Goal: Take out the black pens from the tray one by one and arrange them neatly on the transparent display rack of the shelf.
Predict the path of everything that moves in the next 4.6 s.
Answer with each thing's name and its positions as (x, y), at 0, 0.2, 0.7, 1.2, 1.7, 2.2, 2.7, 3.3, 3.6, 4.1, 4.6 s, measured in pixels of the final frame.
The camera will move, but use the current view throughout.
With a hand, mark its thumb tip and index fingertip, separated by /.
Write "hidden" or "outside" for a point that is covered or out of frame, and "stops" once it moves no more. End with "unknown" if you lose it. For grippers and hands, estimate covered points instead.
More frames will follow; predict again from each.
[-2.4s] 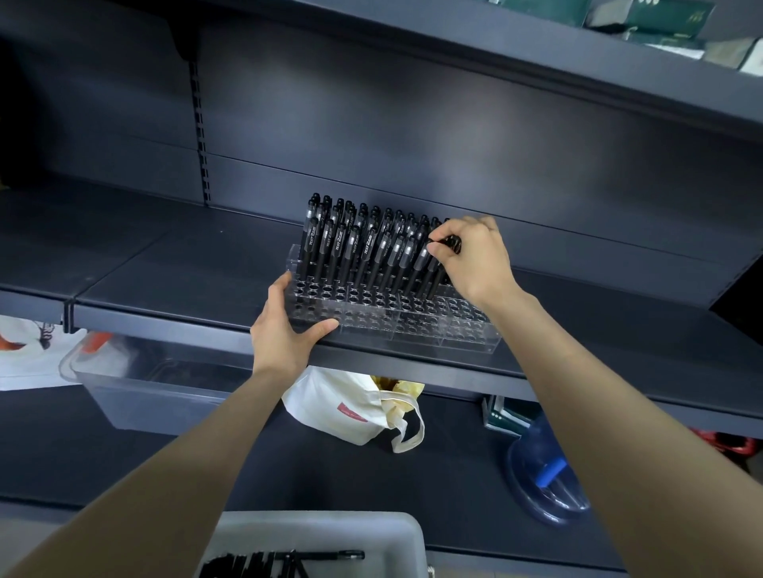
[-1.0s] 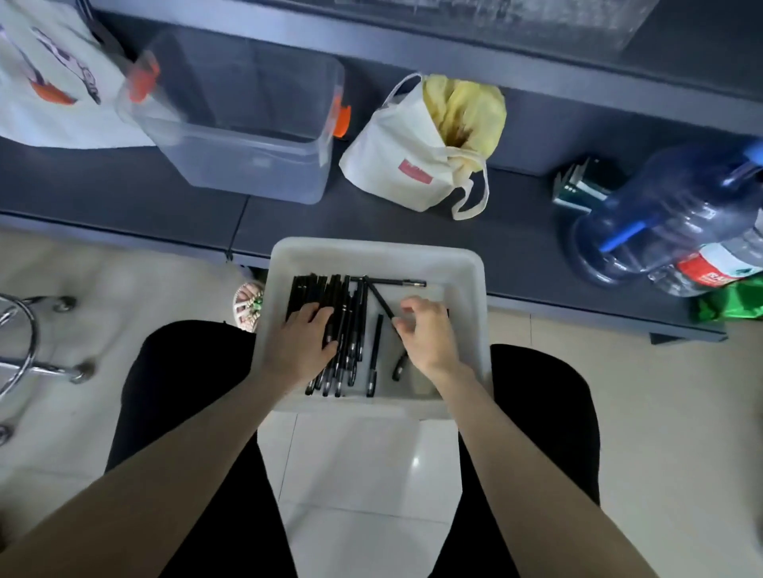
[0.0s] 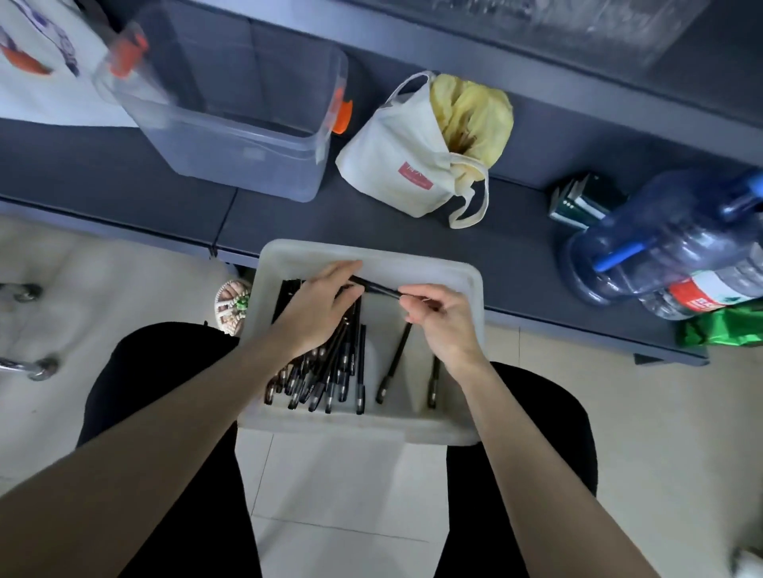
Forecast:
black pen: (381, 290) (438, 223) outside outside outside hidden hidden hidden hidden hidden hidden
black pen: (395, 361) (395, 361) (395, 361) (395, 361) (395, 361) (395, 361) (395, 361) (365, 367) (369, 360) (388, 279) outside
left hand: (358, 284)/(359, 257) (388, 243)/(399, 232) outside outside outside (377, 151)/(339, 88) (321, 342)/(306, 310) (330, 346)/(322, 325) (333, 345)/(324, 327) (363, 263)/(363, 252) (512, 93)/(514, 84)
right hand: (403, 297)/(398, 284) (469, 214)/(482, 196) outside outside outside (537, 70)/(552, 27) (368, 349)/(386, 332) (372, 368)/(411, 336) (374, 367)/(392, 347) (409, 300)/(410, 289) outside

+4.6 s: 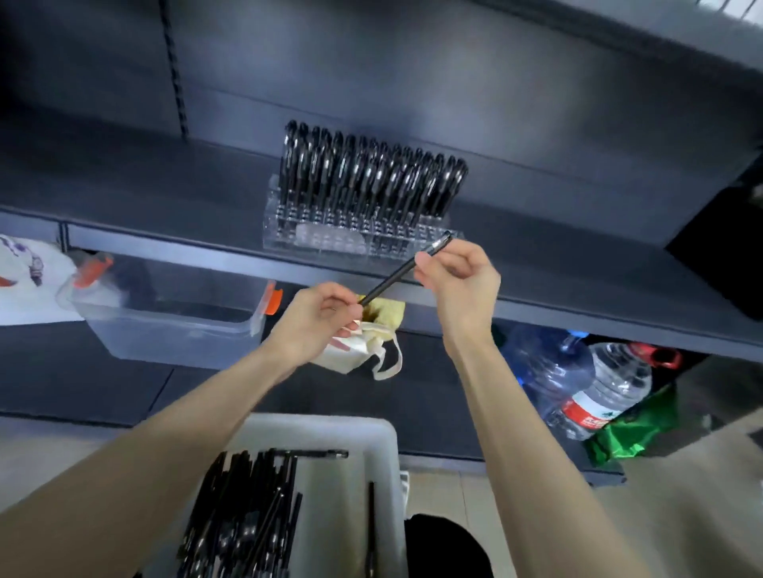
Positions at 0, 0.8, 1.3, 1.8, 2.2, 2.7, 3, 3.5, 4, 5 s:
black pen: (404, 269) (449, 184) (436, 191) hidden hidden hidden hidden hidden hidden hidden
black pen: (371, 527) (371, 527) (371, 527) (371, 527) (371, 527) (371, 527) (371, 527) (308, 513) (355, 379) (463, 192)
left hand: (360, 308)/(360, 303) (323, 232)/(265, 195) (322, 232)/(266, 195) (305, 313)/(263, 266) (271, 499)/(253, 464) (266, 544)/(251, 503) (267, 539)/(252, 503) (263, 521)/(255, 503) (316, 385)/(317, 381) (320, 238)/(263, 198)
right hand: (420, 258)/(441, 246) (456, 173)/(471, 156) (446, 190)/(447, 171) (410, 272)/(416, 254) (340, 481)/(348, 467) (338, 564)/(352, 527) (293, 542)/(326, 529) (301, 528)/(300, 541) (368, 377)/(378, 368) (477, 177)/(491, 159)

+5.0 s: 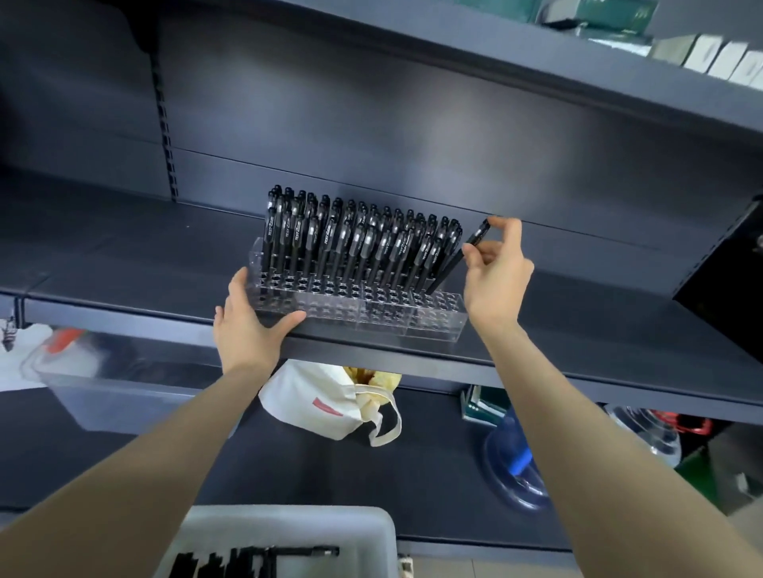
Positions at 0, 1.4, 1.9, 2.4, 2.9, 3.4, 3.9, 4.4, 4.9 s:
black pen: (458, 256) (438, 269) hidden hidden hidden hidden hidden hidden hidden
black pen: outside outside outside outside outside (384, 392) (478, 253) (450, 269) (448, 271)
left hand: (304, 307)/(242, 266) (264, 384)/(238, 346) outside outside (267, 549)/(269, 548) (345, 396)/(345, 395) (322, 299)/(229, 257) (308, 307)/(241, 275) (298, 322)/(233, 281)
right hand: (472, 242)/(486, 222) (397, 346)/(402, 323) outside outside outside (413, 366)/(434, 351) (500, 228)/(511, 222) (468, 246)/(468, 238) (466, 265)/(467, 250)

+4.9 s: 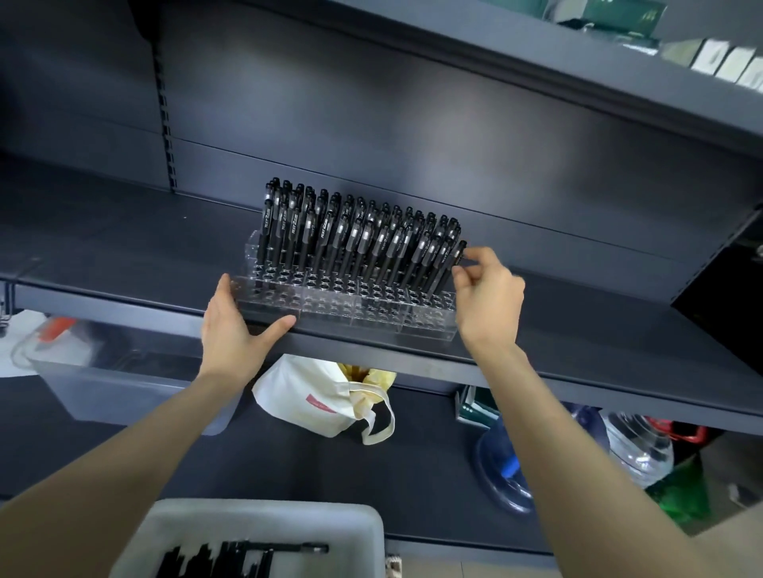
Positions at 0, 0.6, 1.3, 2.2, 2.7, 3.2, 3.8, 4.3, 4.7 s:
black pen: hidden hidden outside (396, 411) (496, 267) (467, 268) stops
left hand: (292, 316)/(227, 273) outside/(183, 553) outside (341, 434)/(343, 438) (320, 302)/(228, 254) (312, 303)/(243, 257) (302, 313)/(222, 262) (193, 551)/(179, 510) outside
right hand: (464, 263)/(465, 249) (287, 571)/(292, 552) outside (415, 411)/(441, 394) (514, 250)/(531, 235) (481, 255)/(485, 242) (479, 274)/(487, 246) (320, 496)/(326, 475) outside

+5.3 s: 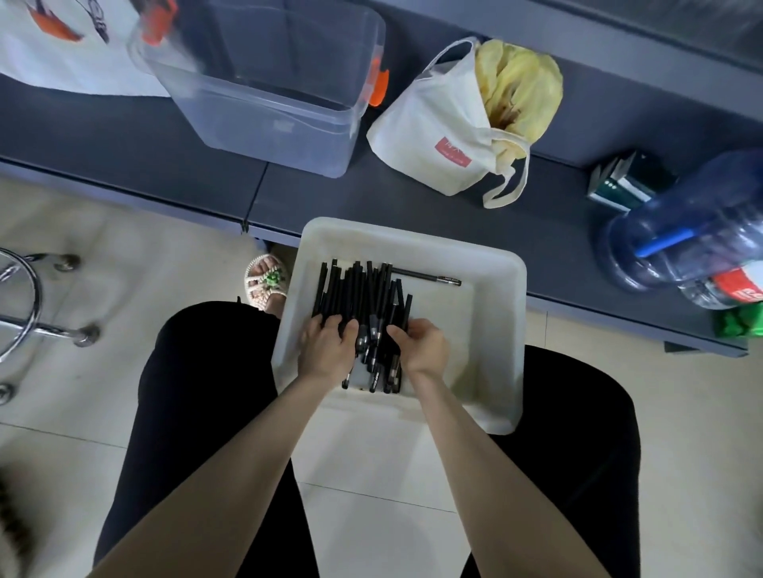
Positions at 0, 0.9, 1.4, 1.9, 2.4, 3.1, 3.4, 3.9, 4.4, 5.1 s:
black pen: (403, 328) (504, 182) outside outside outside outside outside hidden hidden hidden
black pen: hidden (408, 340) (408, 340) (408, 340) (408, 340) (408, 340) (408, 340) (408, 340) (408, 340) (388, 301)
left hand: (350, 318)/(338, 313) (414, 186)/(421, 193) outside outside outside outside outside (389, 73)/(380, 45) (365, 306)/(349, 278) (382, 267)/(374, 255)
right hand: (390, 324)/(399, 326) (540, 186)/(555, 166) outside outside outside outside outside outside (419, 322)/(427, 301) (415, 305)/(407, 297)

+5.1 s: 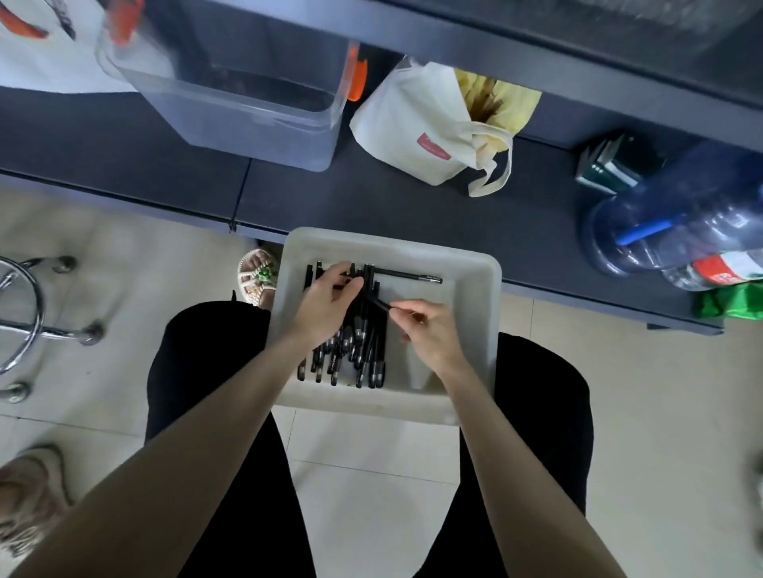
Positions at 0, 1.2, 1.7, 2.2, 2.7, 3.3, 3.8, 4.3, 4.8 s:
black pen: (373, 299) outside outside outside hidden hidden hidden hidden hidden
black pen: hidden hidden hidden hidden hidden hidden (388, 328) (407, 250) outside
left hand: (360, 279)/(353, 264) outside outside outside (342, 233)/(335, 203) (349, 329)/(331, 302) (347, 322)/(336, 308) (378, 223)/(374, 224) (423, 5)/(418, 26)
right hand: (393, 312)/(386, 305) outside outside outside (439, 215)/(441, 195) (368, 350)/(383, 338) (385, 335)/(381, 338) (425, 277)/(422, 255) outside

